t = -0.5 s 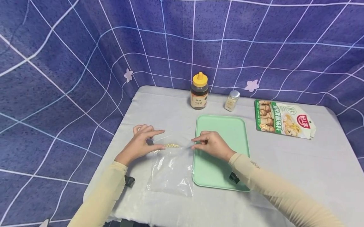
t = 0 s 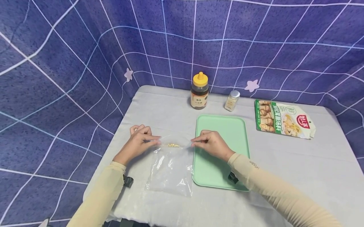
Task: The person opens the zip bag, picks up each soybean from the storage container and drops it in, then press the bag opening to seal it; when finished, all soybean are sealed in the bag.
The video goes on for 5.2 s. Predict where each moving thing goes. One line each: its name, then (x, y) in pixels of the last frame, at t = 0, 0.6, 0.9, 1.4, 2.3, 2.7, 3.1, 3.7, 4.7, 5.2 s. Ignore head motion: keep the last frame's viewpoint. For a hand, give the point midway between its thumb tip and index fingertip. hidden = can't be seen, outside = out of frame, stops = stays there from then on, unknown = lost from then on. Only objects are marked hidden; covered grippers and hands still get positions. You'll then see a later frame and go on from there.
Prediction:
clear zip bag containing soybeans: (171, 166) (185, 139) (209, 121) (228, 121) (224, 125) (222, 131) (222, 131) (226, 136) stops
left hand: (156, 141) (159, 118) (177, 102) (195, 98) (228, 106) (227, 110) (219, 112) (218, 118) (213, 124) (204, 121)
right hand: (188, 144) (210, 117) (240, 104) (259, 102) (237, 111) (236, 111) (232, 114) (232, 118) (240, 121) (247, 120)

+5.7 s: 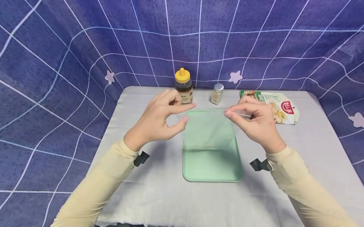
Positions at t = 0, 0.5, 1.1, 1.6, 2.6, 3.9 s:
clear zip bag containing soybeans: (209, 131) (209, 134) (209, 132) (197, 135) (164, 148) (163, 144)
left hand: (188, 114) (187, 124) (181, 117) (175, 118) (125, 143) (145, 116)
right hand: (224, 114) (229, 119) (228, 120) (217, 121) (200, 146) (177, 116)

